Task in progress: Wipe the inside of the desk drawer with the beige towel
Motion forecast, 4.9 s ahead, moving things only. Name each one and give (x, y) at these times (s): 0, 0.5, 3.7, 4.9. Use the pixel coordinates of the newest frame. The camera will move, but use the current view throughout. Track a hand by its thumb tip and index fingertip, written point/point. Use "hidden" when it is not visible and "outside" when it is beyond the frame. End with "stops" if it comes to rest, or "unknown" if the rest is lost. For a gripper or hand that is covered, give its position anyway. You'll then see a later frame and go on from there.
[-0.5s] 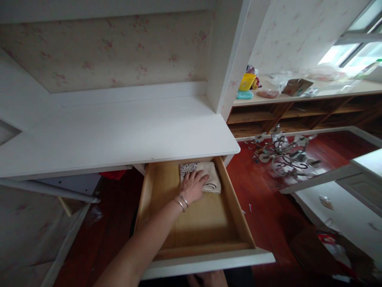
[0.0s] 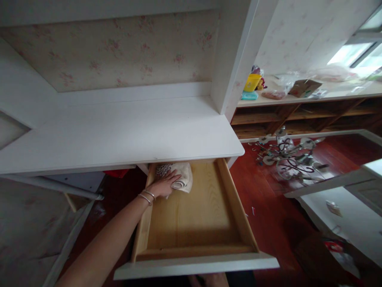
beige patterned towel: (177, 175) (178, 202) (230, 230) (155, 211)
left hand: (173, 188)/(182, 177) (174, 217)/(182, 208) (218, 244)/(231, 241) (159, 206)/(156, 211)

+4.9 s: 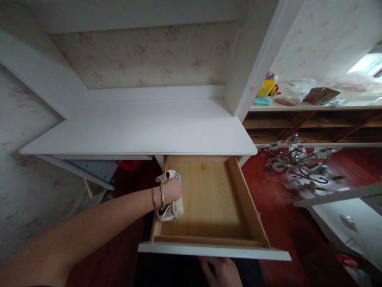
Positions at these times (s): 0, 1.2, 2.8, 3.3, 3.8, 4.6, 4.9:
beige patterned towel: (170, 198) (200, 232) (268, 200) (221, 211) (145, 228) (159, 199) (166, 180)
white-fronted wooden drawer: (208, 216) (207, 213) (205, 215) hidden hidden (197, 166) (200, 158)
left hand: (174, 194)/(171, 198) (184, 246)/(193, 243) (258, 213)/(278, 203) unknown

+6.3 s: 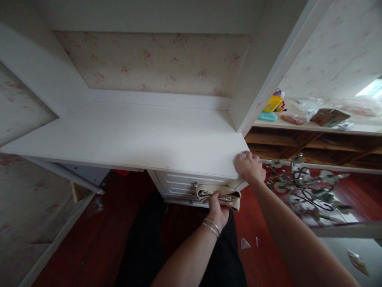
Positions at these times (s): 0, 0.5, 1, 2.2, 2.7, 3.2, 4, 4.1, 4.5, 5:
beige patterned towel: (218, 196) (178, 192) (169, 184) (190, 195) (174, 185) (224, 196) (176, 194) (171, 191) (174, 170) (178, 145)
left hand: (220, 190)/(223, 187) (181, 188)/(179, 185) (172, 182)/(169, 174) (192, 194)/(191, 190) (178, 184)/(175, 176) (223, 195)/(226, 190) (179, 192)/(175, 186) (173, 192)/(169, 185) unknown

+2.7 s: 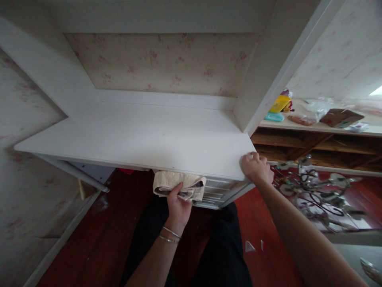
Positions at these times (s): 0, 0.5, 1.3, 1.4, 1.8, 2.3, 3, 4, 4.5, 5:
beige patterned towel: (180, 185) (231, 198) (181, 194) (176, 191) (179, 170) (183, 145) stops
left hand: (183, 184)/(180, 176) (230, 196)/(232, 192) (184, 192)/(180, 186) (179, 192)/(175, 186) unknown

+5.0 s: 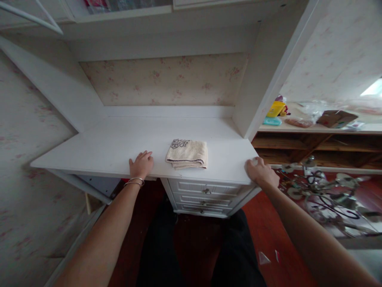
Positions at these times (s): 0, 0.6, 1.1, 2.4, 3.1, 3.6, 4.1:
left hand: (150, 157)/(153, 152) (150, 157)/(153, 152) (148, 158)/(153, 153) (149, 157)/(152, 153) (149, 157)/(152, 153) (149, 158)/(152, 154) (190, 189)/(193, 188)

